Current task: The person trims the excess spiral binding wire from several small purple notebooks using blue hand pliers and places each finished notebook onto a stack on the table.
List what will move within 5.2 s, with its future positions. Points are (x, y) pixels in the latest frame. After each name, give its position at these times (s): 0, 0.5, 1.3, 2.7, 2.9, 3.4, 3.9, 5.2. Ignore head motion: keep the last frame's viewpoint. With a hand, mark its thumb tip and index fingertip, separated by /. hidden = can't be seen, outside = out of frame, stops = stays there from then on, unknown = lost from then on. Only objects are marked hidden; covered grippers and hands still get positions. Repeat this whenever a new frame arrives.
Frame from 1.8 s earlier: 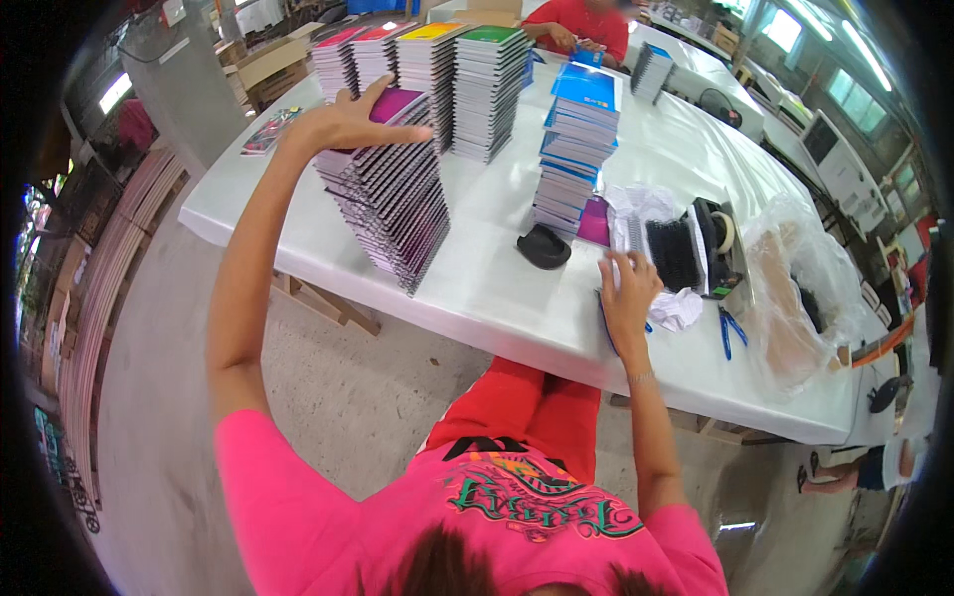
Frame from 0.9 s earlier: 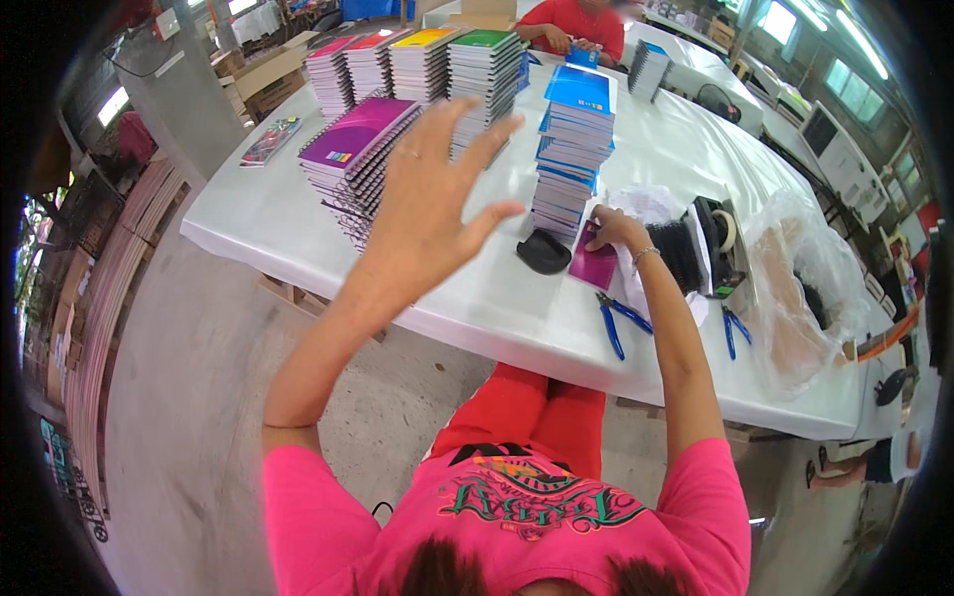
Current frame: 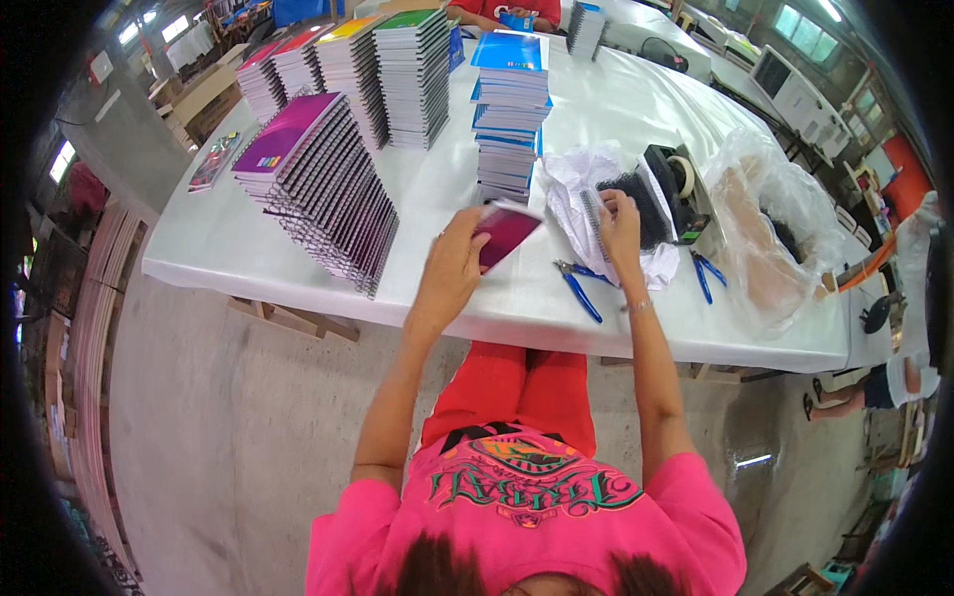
purple notebook: (505, 232) (484, 275) (480, 275) (466, 277) (458, 279) (461, 285) (468, 285) (478, 286)
black spiral binding coil: (592, 218) (608, 219) (538, 270) (531, 272) (535, 288) (534, 307) (522, 305) (488, 280)
black rounded pad tool: (492, 223) (492, 223) (492, 223) (492, 223) (489, 226) (508, 280) (511, 272) (493, 246)
left hand: (485, 239)/(491, 218) (522, 284)/(493, 260) (517, 279)/(495, 266) (477, 277)/(443, 254) (470, 282)/(436, 255) (484, 288)/(446, 252) (486, 293)/(444, 237) (486, 291)/(449, 236)
right hand: (596, 216)/(595, 201) (610, 203)/(609, 193) (537, 276)/(531, 261) (512, 243)/(510, 236) (497, 252)/(505, 241) (533, 264)/(535, 277) (520, 273)/(537, 277) (496, 260)/(506, 254)

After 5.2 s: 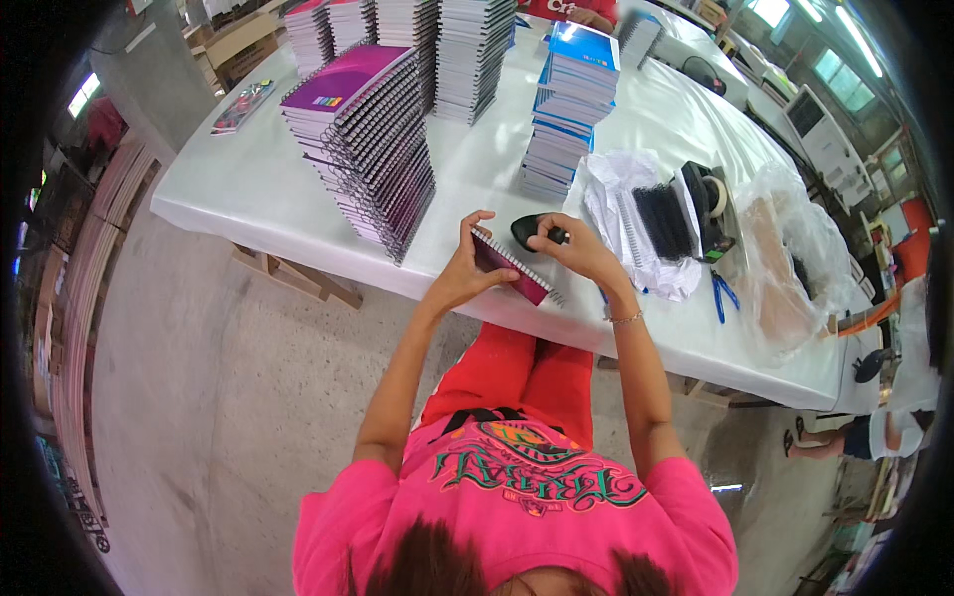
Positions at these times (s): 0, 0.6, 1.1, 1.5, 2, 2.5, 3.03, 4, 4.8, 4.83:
purple notebook: (508, 268) (532, 252) (526, 247) (533, 247) (533, 247) (443, 82) (346, 67) (479, 56) stops
black spiral binding coil: (517, 264) (539, 240) (537, 234) (537, 233) (531, 232) (433, 52) hidden hidden hidden hidden
black rounded pad tool: (535, 231) (552, 218) stops
blue hand pliers: (604, 299) (606, 278) (544, 272) (507, 270) (524, 290) (599, 268) (598, 269) (599, 267) (608, 276) (608, 276)
left hand: (514, 275)/(484, 214) (510, 242)/(503, 237) (504, 242)/(505, 229) (493, 249)/(504, 232) (493, 253)/(503, 236) (362, 91)/(378, 56) (411, 24)/(424, 49) (377, 8)/outside (376, 247)/(362, 221) (377, 247)/(364, 220)
right hand: (530, 246)/(539, 241) (596, 298)/(627, 271) (532, 296)/(558, 262) (499, 293)/(522, 262) (529, 283)/(509, 286) (594, 276)/(605, 257) (593, 276)/(604, 257) (598, 274)/(606, 260) (436, 209)/(435, 185) (435, 209)/(434, 186)

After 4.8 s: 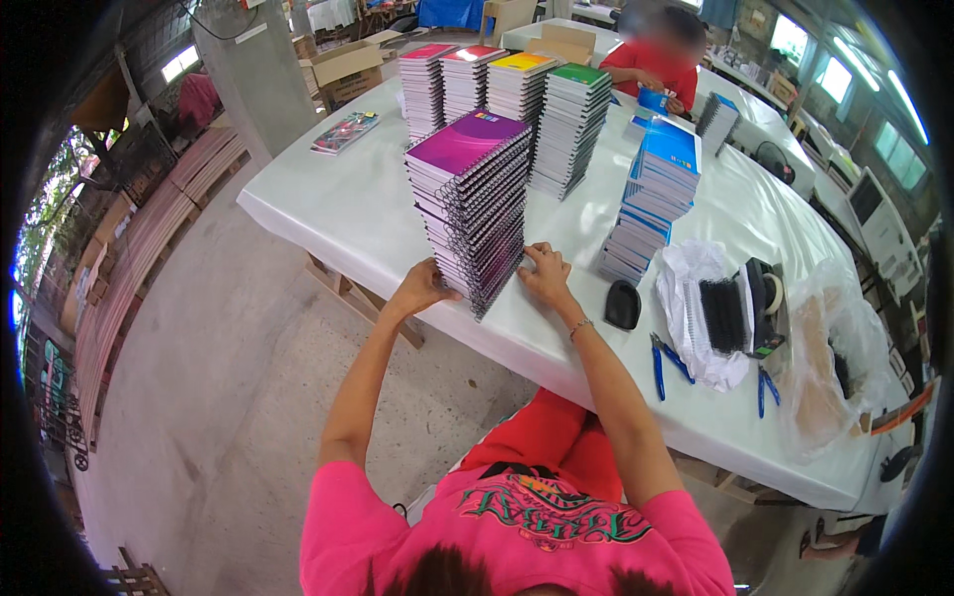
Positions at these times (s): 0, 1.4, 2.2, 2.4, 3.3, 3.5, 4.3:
black rounded pad tool: (623, 304) (627, 315) (693, 318) stops
blue hand pliers: (666, 361) (666, 361) (662, 365) (675, 374) (618, 303) (613, 345) (631, 329)
stack of purple spiral notebooks: (473, 213) (501, 218) (532, 218) (540, 220) (575, 222) stops
left hand: (459, 296)/(451, 269) (473, 291)/(480, 262) (498, 288)/(504, 263) (505, 291)/(512, 264) (488, 240)/(482, 213) (485, 259)/(480, 232) (508, 284)/(499, 274)
right hand: (518, 272)/(520, 250) (595, 315)/(616, 287) (654, 373)/(682, 352) (666, 381)/(686, 364) (603, 321)/(610, 313) (600, 356)/(611, 344) (615, 342)/(634, 321)

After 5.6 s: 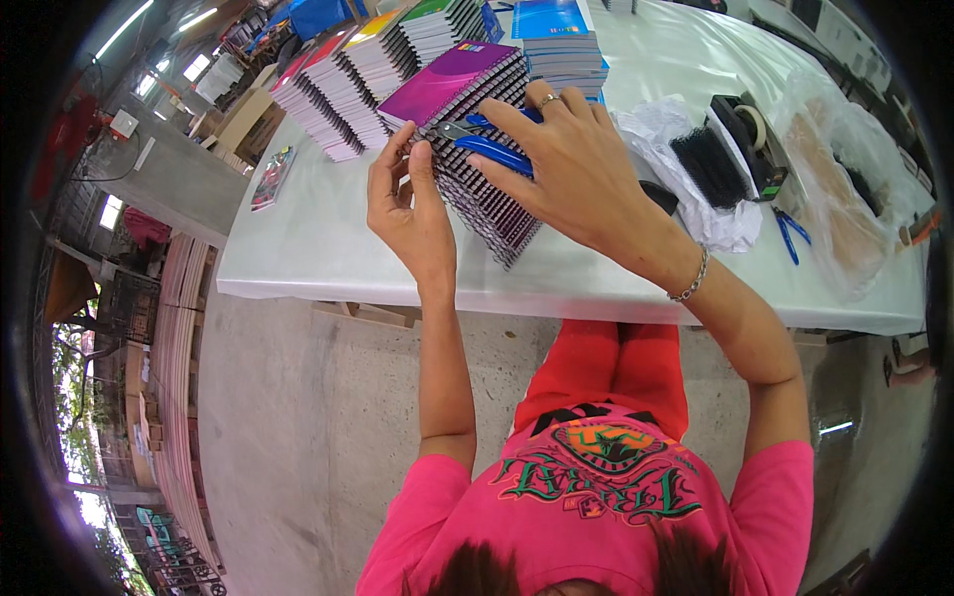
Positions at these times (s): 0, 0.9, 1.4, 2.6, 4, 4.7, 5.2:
blue hand pliers: (483, 142) (492, 144) (486, 147) (502, 159) (514, 168) (508, 176) (501, 182)
bunch of black wire offcuts: hidden hidden hidden (412, 172) (417, 186) (433, 192) (438, 196)
left hand: (420, 143)/(410, 128) (395, 148)/(407, 132) (421, 143)/(421, 143) (419, 160)/(411, 149) (422, 175)/(421, 162) (438, 179)/(438, 171) (445, 184)/(444, 178)
right hand: (483, 161)/(496, 111) (490, 162)/(507, 115) (480, 165)/(506, 137) (500, 177)/(513, 129) (504, 188)/(522, 147) (503, 196)/(521, 167) (498, 200)/(514, 163)

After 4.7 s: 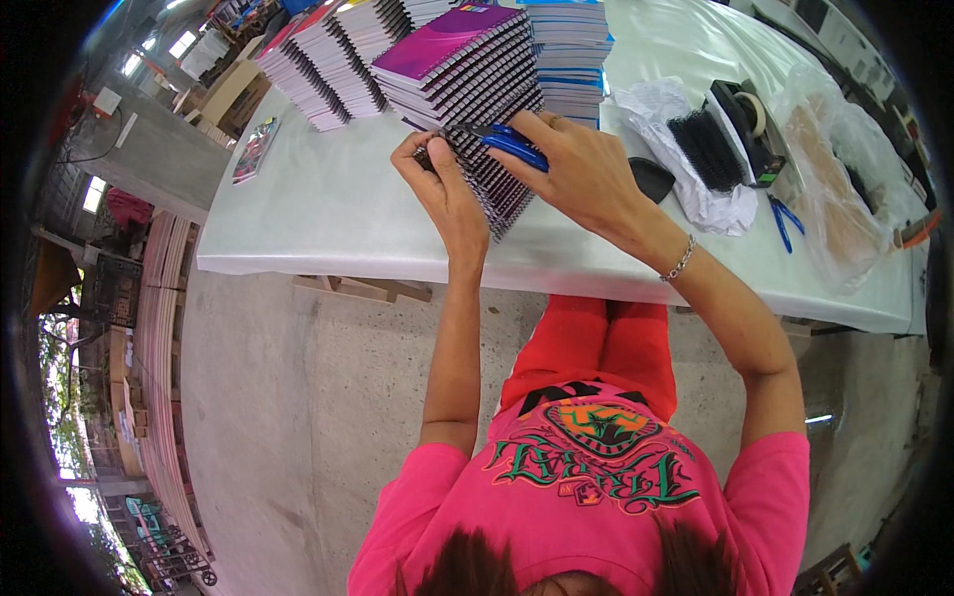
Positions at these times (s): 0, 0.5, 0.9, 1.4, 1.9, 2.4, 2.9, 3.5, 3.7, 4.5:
blue hand pliers: (504, 142) (497, 147) (509, 149) (499, 151) (510, 159) (511, 162) (506, 166) (519, 169) stops
bunch of black wire offcuts: (423, 156) (429, 161) (422, 164) (434, 165) (434, 173) (427, 178) (441, 180) (448, 183) (446, 184) (442, 188)
left hand: (429, 143)/(429, 135) (437, 148)/(435, 143) (423, 154)/(423, 143) (444, 152)/(443, 145) (439, 160)/(433, 149) (431, 163)/(432, 153) (455, 165)/(447, 157) (463, 169)/(446, 159) (464, 170)/(448, 161) (439, 179)/(432, 168)
right hand: (499, 162)/(518, 133) (493, 166)/(511, 129) (503, 167)/(524, 135) (498, 170)/(512, 138) (506, 177)/(520, 135) (505, 180)/(525, 154) (503, 181)/(522, 157) (512, 187)/(526, 145) (512, 188)/(525, 147) (512, 190)/(530, 163)

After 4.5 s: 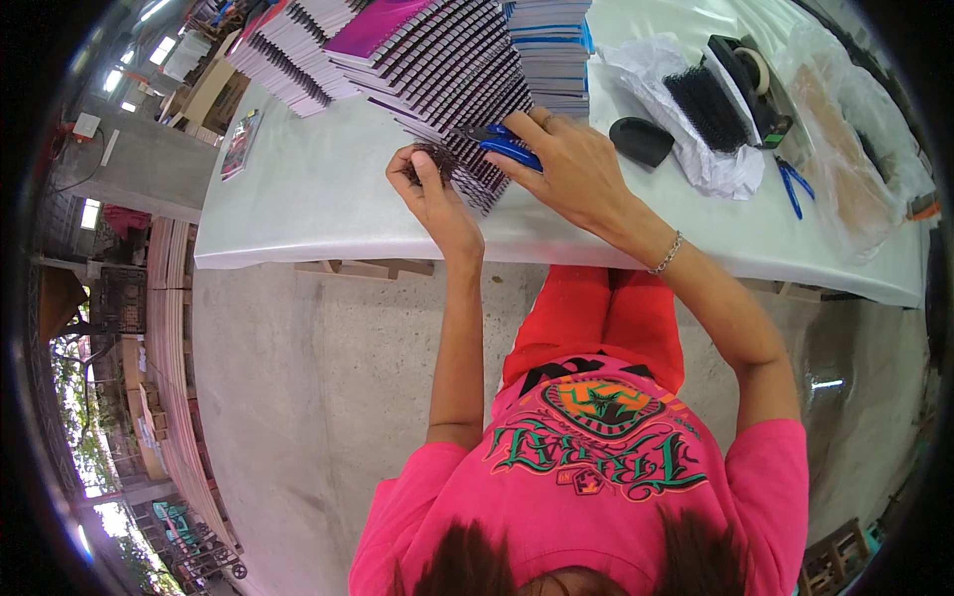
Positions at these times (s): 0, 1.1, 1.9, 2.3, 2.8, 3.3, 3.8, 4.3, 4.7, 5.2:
blue hand pliers: (501, 143) (493, 151) (496, 155) (502, 160) (504, 161) (505, 164) (511, 164) (505, 166) (509, 170) (514, 170)
bunch of black wire offcuts: (420, 165) (429, 169) (432, 170) (425, 169) (434, 171) (434, 173) (436, 176) (444, 181) (447, 181) (436, 180)
left hand: (416, 157)/(409, 146) (438, 156)/(429, 149) (453, 158)/(432, 150) (431, 159)/(422, 148) (456, 161)/(422, 148) (442, 162)/(439, 151) (440, 168)/(436, 152) (454, 170)/(450, 158) (453, 169)/(452, 159) (438, 175)/(436, 163)
right hand: (493, 162)/(512, 131) (489, 166)/(507, 142) (493, 173)/(506, 135) (495, 172)/(513, 150) (500, 177)/(512, 136) (497, 177)/(516, 157) (504, 182)/(514, 143) (501, 182)/(511, 142) (502, 178)/(517, 153) (508, 187)/(522, 150)

